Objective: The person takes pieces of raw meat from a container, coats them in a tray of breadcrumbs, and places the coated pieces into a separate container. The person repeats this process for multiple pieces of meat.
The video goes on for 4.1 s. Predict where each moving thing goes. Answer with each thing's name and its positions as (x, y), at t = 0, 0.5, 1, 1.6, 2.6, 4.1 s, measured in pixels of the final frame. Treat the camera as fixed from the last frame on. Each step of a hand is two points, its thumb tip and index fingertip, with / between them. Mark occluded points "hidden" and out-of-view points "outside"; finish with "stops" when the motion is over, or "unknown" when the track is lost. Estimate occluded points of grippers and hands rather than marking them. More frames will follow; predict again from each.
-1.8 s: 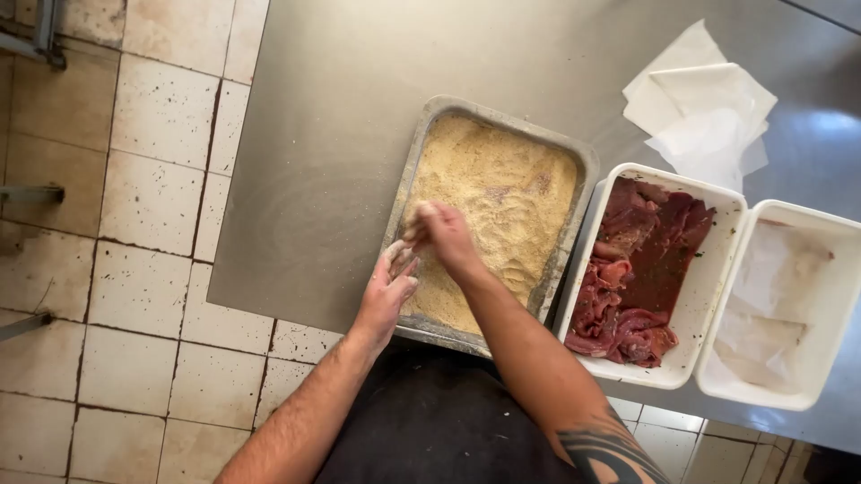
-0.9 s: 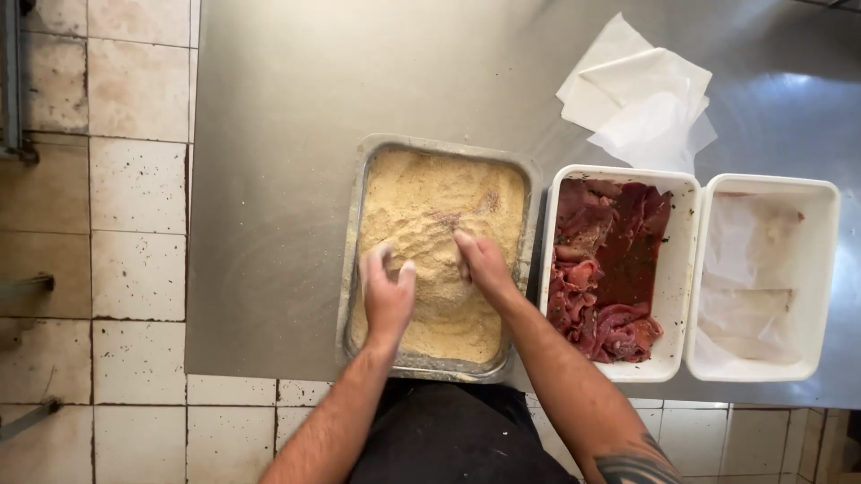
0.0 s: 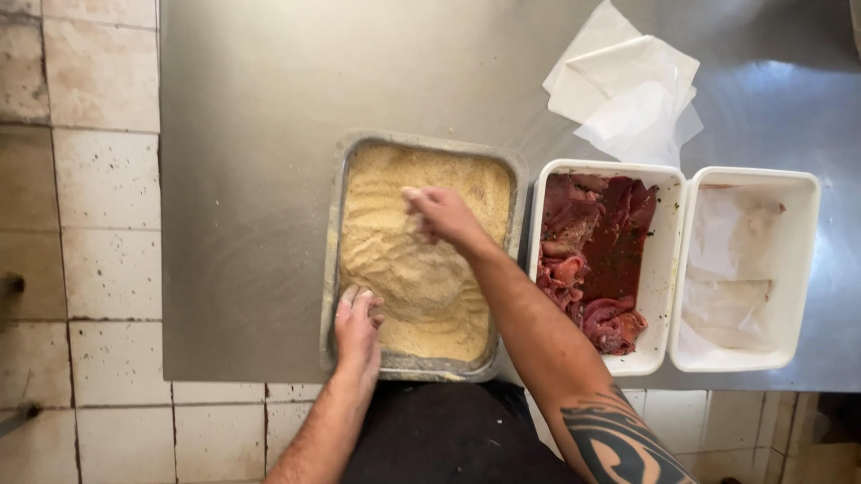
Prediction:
breaded meat cutlet: (417, 266) (413, 263) (408, 262) (400, 316) (702, 314) (740, 218)
left hand: (371, 294)/(357, 287) (379, 261)/(377, 260) (383, 251)/(378, 267) (393, 315)/(380, 346) outside (650, 305)/(648, 292)
right hand: (406, 194)/(408, 211) (458, 297)/(457, 306) (518, 430)/(513, 431) outside (746, 336)/(687, 313) (758, 247)/(759, 237)

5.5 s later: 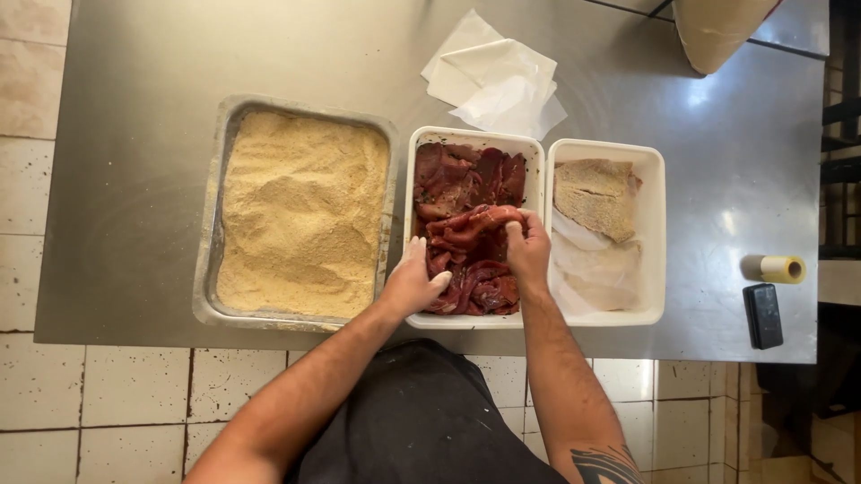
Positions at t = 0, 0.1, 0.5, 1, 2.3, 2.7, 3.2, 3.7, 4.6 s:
pile of raw meat slices: (468, 235) (471, 233) (468, 234) (466, 220) (466, 228) (466, 223) (466, 225) (469, 224) (475, 212)
left hand: (449, 277)/(422, 240) (467, 271)/(426, 234) (475, 210)/(424, 197) (471, 224)/(471, 230) (457, 172)/(457, 161) (462, 293)/(489, 237) (465, 236)/(483, 202) (439, 285)/(450, 267) (472, 269)/(463, 237)
right hand: (510, 224)/(507, 217) (512, 233)/(513, 225) (498, 206)/(519, 215) (475, 225)/(486, 203) (502, 247)/(496, 239) (485, 259)/(518, 265) (489, 226)/(499, 208) (483, 293)/(497, 262) (483, 287)/(481, 277)

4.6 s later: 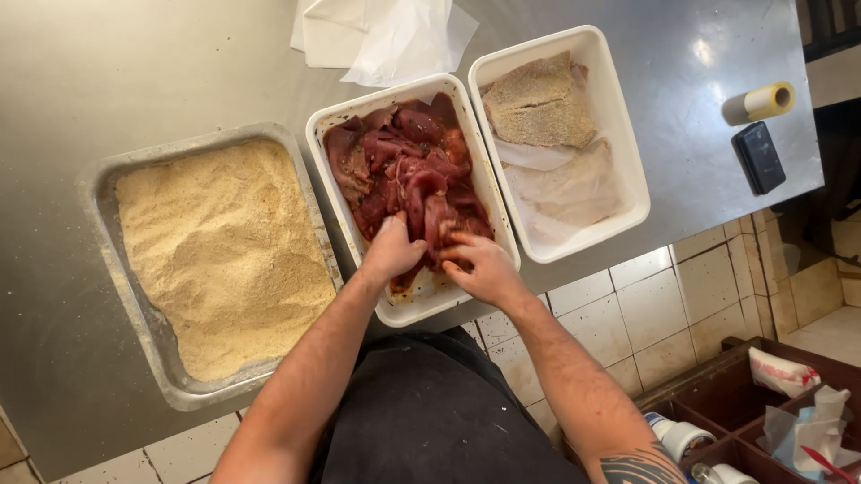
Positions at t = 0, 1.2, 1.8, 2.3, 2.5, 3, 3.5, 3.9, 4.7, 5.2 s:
thin slice of meat: hidden hidden (458, 220) (455, 218) (457, 225) (454, 218) (319, 262) (153, 257) (219, 243) (219, 243)
left hand: (427, 249)/(407, 216) (413, 269)/(415, 240) (447, 233)/(443, 206) (460, 239)/(449, 218) (457, 259)/(444, 215) (438, 245)/(421, 227) (289, 291)/(269, 274) (87, 289)/(72, 294) (255, 348)/(222, 332) (301, 311)/(285, 308)
right hand: (445, 263)/(440, 253) (444, 216)/(450, 205) (453, 224)/(454, 207) (448, 237)/(457, 220) (441, 240)/(447, 233) (470, 231)/(467, 218) (317, 271)/(314, 264) (131, 281)/(130, 277) (224, 225)/(219, 201) (271, 270)/(288, 253)

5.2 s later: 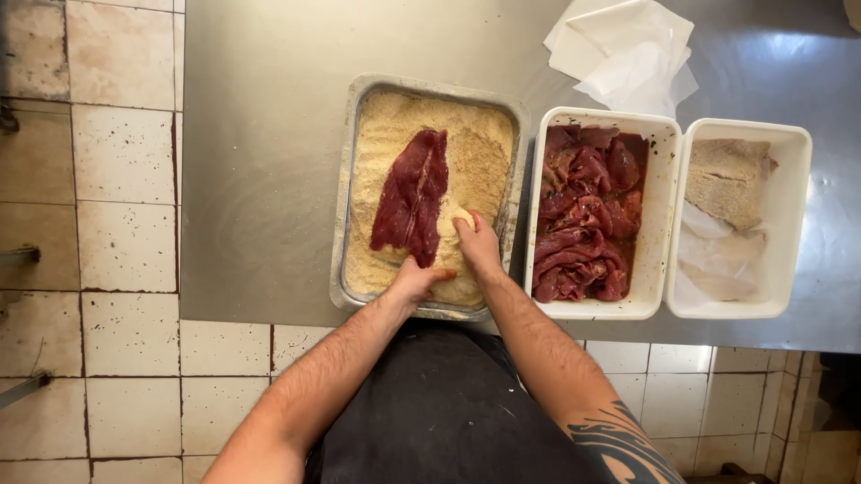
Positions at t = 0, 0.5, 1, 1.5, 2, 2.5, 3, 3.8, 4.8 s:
left hand: (471, 268)/(442, 259) (460, 263)/(449, 244) (404, 205)/(412, 194) (426, 138)/(404, 114) (411, 153)/(398, 137) (453, 201)/(414, 163) (483, 177)/(461, 133) (471, 224)/(449, 176) (485, 229)/(470, 180)
right hand: (451, 222)/(461, 214) (472, 228)/(462, 224) (446, 187)/(435, 185) (453, 163)/(463, 112) (472, 161)/(468, 159) (457, 172)/(467, 148) (473, 224)/(475, 204) (457, 260)/(453, 249) (461, 256)/(456, 255)

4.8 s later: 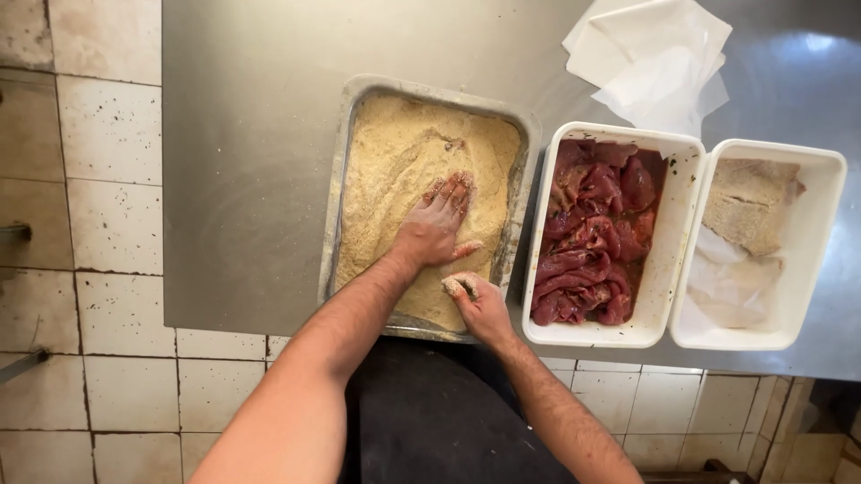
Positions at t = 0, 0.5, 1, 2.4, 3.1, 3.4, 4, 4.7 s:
thin slice of meat: (425, 196) (425, 196) (425, 196) (425, 196) (440, 185) (442, 176) (429, 202) (409, 197)
left hand: (478, 253)/(465, 198) (477, 220)/(466, 160) (455, 160)/(417, 118) (422, 214)/(413, 181) (426, 178)/(413, 144) (427, 206)/(411, 194) (396, 219)/(404, 189) (389, 302)/(388, 281)
right hand: (451, 285)/(445, 282) (443, 284)/(438, 280) (443, 282)/(438, 276) (435, 319)/(434, 298) (458, 174)/(489, 147) (466, 196)/(465, 181) (440, 263)/(440, 254) (419, 295)/(430, 263)

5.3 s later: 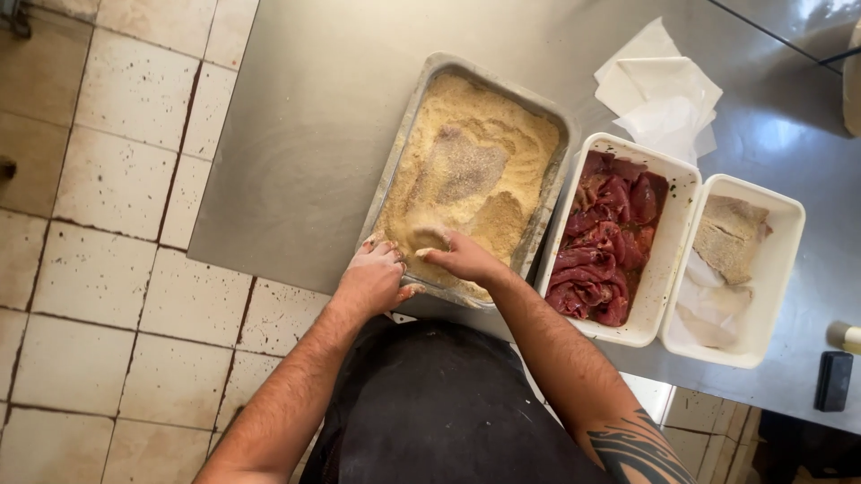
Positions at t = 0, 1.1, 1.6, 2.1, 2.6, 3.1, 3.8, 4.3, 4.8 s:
thin slice of meat: (460, 168) (460, 168) (460, 168) (460, 168) (460, 168) (464, 174) (449, 188) (503, 188) (699, 319)
left hand: (415, 289)/(402, 269) (417, 274)/(410, 259) (425, 274)/(419, 256) (416, 280)/(409, 262) (426, 280)/(418, 263) (414, 281)/(406, 262) (398, 289)/(390, 271) (405, 296)/(396, 286) (591, 296)/(590, 235)
right hand: (422, 255)/(414, 234) (437, 282)/(439, 257) (461, 188)/(459, 190) (421, 152)/(440, 112) (405, 175)/(440, 124) (463, 145)/(469, 123) (471, 179)/(464, 158) (524, 203)/(528, 178) (778, 353)/(781, 336)

